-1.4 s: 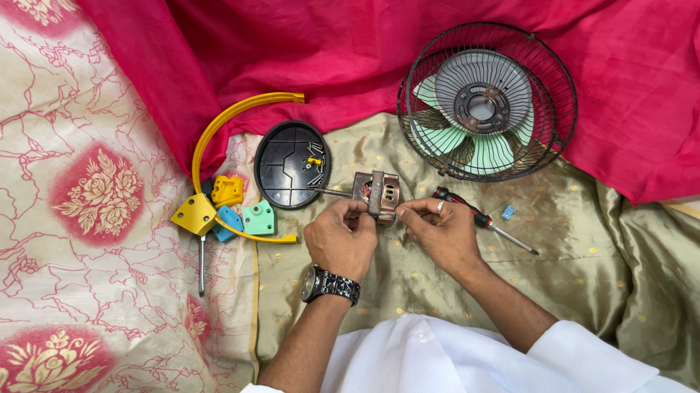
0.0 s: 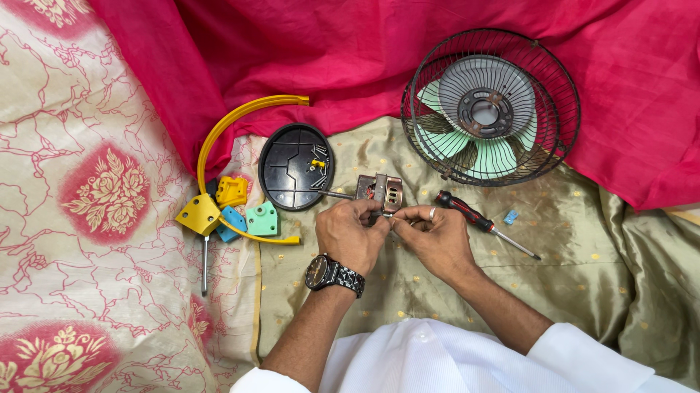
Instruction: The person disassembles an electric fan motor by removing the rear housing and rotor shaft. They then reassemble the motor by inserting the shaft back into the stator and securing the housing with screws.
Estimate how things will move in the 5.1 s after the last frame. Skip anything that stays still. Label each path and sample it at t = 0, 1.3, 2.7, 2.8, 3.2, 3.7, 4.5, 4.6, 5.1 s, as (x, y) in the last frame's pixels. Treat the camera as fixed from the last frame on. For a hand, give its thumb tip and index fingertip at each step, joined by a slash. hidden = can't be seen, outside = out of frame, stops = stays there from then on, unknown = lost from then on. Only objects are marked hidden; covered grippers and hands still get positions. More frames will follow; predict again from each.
right hand: (396, 224)/(395, 219) (395, 214)/(404, 196) (395, 219)/(394, 200) stops

